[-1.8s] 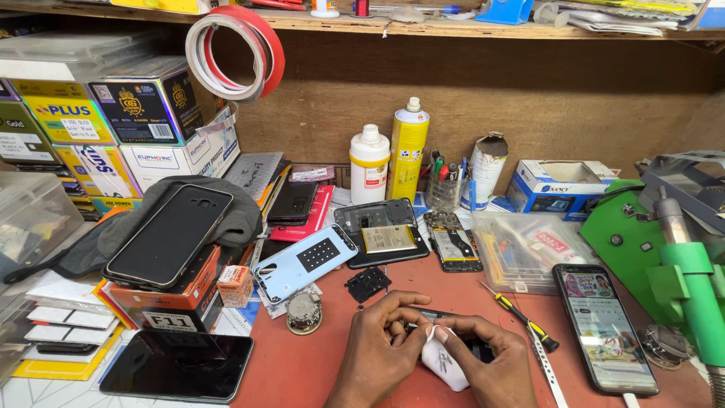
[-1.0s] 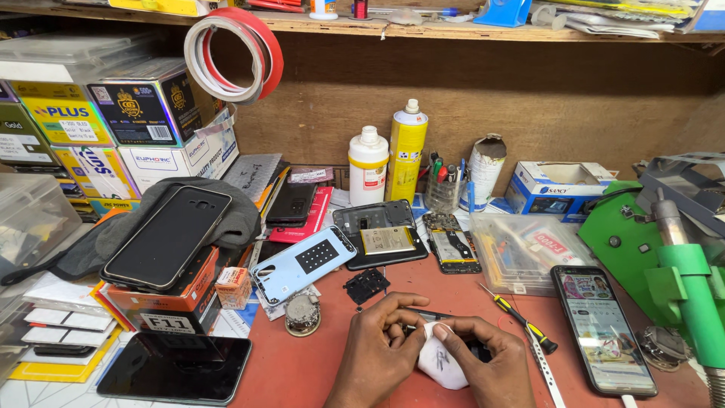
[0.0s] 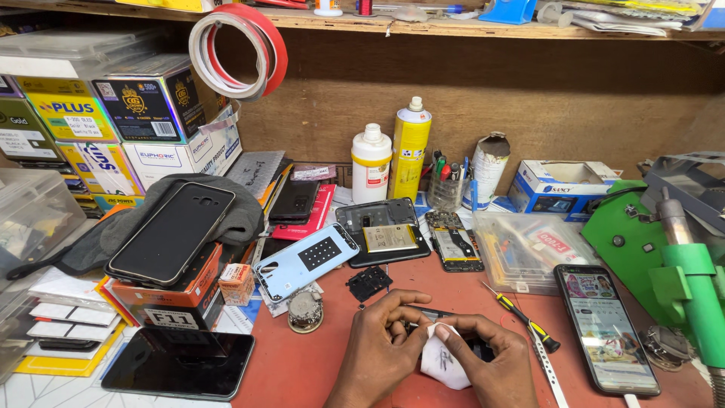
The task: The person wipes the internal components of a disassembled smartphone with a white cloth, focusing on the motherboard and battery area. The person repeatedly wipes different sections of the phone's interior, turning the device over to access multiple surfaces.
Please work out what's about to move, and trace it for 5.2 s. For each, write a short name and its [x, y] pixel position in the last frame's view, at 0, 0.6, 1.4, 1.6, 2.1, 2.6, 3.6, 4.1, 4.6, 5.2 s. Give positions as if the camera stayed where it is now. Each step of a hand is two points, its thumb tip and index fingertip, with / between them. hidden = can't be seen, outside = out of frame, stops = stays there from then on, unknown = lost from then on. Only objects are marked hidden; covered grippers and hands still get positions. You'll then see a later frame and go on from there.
white cloth: [443, 358] [444, 359] [455, 347] [471, 341] [477, 340] [468, 344] [460, 342] [458, 345] [436, 350] [439, 350]
left hand: [425, 328]/[426, 299] [424, 329]/[425, 299] [412, 313]/[408, 291] [417, 322]/[414, 299] [353, 304]/[356, 273] [366, 315]/[365, 281] [372, 320]/[364, 298] [363, 326]/[361, 300] [415, 318]/[420, 313] [419, 329]/[425, 316]
right hand: [441, 336]/[440, 326] [441, 337]/[440, 325] [463, 320]/[460, 308] [485, 315]/[484, 302] [489, 315]/[489, 303] [477, 317]/[474, 309] [461, 327]/[461, 312] [458, 328]/[457, 317] [427, 346]/[431, 322] [432, 338]/[434, 326]

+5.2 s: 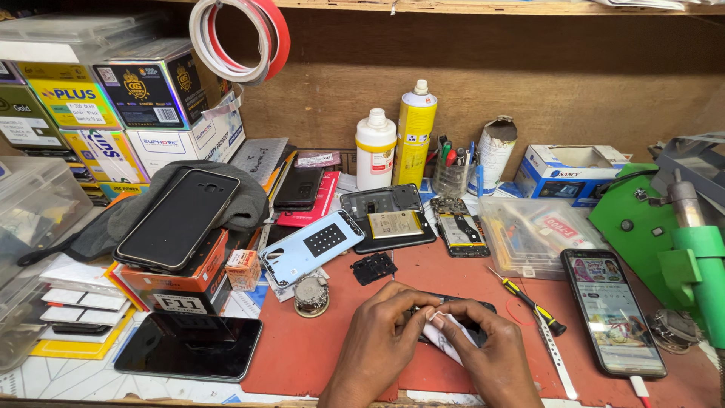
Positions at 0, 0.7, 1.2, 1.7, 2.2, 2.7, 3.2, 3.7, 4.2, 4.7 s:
left hand: [426, 314]/[432, 301] [429, 317]/[431, 303] [427, 317]/[429, 307] [425, 322]/[431, 306] [426, 319]/[431, 304] [422, 313]/[424, 304] [427, 322]/[429, 312] [432, 327]/[430, 317] [435, 326]/[430, 321] [428, 322]/[423, 315]

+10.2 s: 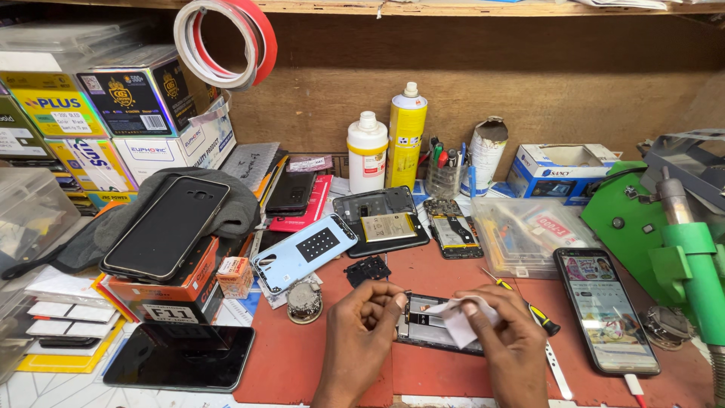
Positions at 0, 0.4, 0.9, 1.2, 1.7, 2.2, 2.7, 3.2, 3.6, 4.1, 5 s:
white cloth: [462, 320] [475, 293] [442, 280] [442, 280] [442, 280] [442, 280] [442, 280] [442, 280] [379, 303] [375, 312] [384, 319]
opened smartphone with exposed motherboard and empty battery bay: [432, 323] [432, 323] [432, 323] [427, 319] [427, 319] [430, 322] [428, 320] [417, 328] [417, 328] [417, 328] [416, 321]
tiny phone component: [401, 299] [384, 291] [382, 294] [386, 293] [383, 294] hidden hidden hidden hidden hidden hidden
left hand: [402, 300]/[402, 298] [382, 296]/[381, 295] [380, 300]/[375, 296] [385, 294]/[378, 289] [382, 297]/[378, 289] [391, 297]/[393, 284] [361, 300]/[366, 292] [366, 301]/[373, 286] [371, 304]/[374, 283] [374, 304]/[374, 284] [375, 307]/[374, 286]
right hand: [470, 309]/[463, 297] [482, 306]/[489, 278] [433, 323]/[443, 284] [418, 346]/[430, 283] [421, 351]/[427, 288] [415, 350]/[434, 278] [420, 350]/[436, 280] [450, 290]/[459, 278] [395, 301]/[406, 293] [393, 320]/[392, 310] [426, 352]/[380, 324]

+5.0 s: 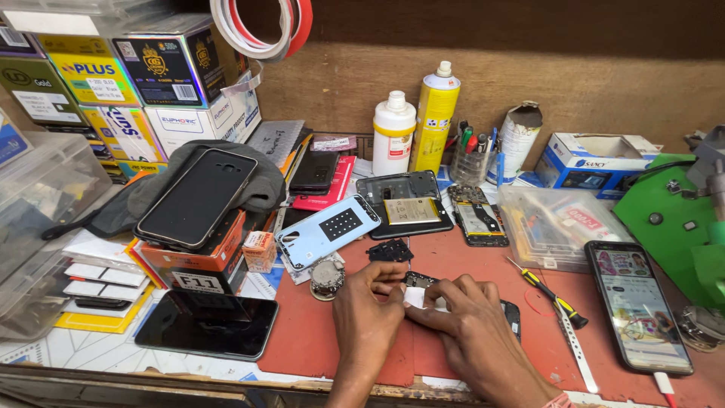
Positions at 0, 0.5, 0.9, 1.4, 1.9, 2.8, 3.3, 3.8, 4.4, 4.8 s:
white cloth: [418, 298] [424, 301] [423, 282] [420, 277] [421, 282] [469, 267] stops
opened smartphone with exposed motherboard and empty battery bay: [444, 304] [440, 296] [434, 312] [427, 308] [431, 312] [460, 314] stops
metal tweezers: [575, 347] [575, 347] [575, 347] [575, 347] [575, 347] hidden hidden [558, 292] [464, 305] [457, 302]
tiny phone component: hidden hidden hidden hidden hidden hidden hidden [414, 282] [435, 295] hidden
left hand: [401, 288]/[400, 267] [397, 288]/[399, 269] [401, 290]/[402, 269] [402, 286]/[402, 268] [399, 286]/[401, 268] [400, 279]/[398, 273] [400, 279]/[398, 272] [411, 285]/[409, 277] [434, 288]/[432, 281] [389, 267]/[396, 255]
right hand: [451, 335]/[405, 304] [452, 336]/[413, 313] [457, 315]/[418, 286] [446, 311]/[413, 277] [455, 321]/[416, 286] [537, 290]/[540, 278] [552, 310]/[582, 312] [572, 291]/[577, 279] [451, 311]/[448, 288] [449, 309]/[451, 289]

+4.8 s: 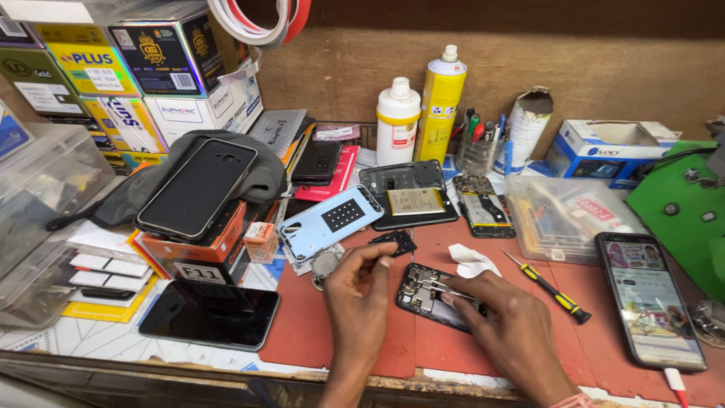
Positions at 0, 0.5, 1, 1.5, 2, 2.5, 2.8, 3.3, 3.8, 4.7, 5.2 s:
opened smartphone with exposed motherboard and empty battery bay: [442, 299] [431, 294] [418, 291] [420, 290] [417, 287] stops
metal tweezers: [455, 292] [440, 285] [429, 279] [441, 284] [438, 284] [434, 283] stops
left hand: [385, 258]/[393, 245] [400, 278]/[412, 256] [394, 274]/[406, 250] [392, 272]/[404, 253] [394, 278]/[404, 253] stops
right hand: [447, 300]/[450, 280] [453, 301]/[443, 278] [439, 290]/[433, 271] [438, 291]/[436, 275] [439, 294]/[437, 279] [442, 294]/[434, 278] stops

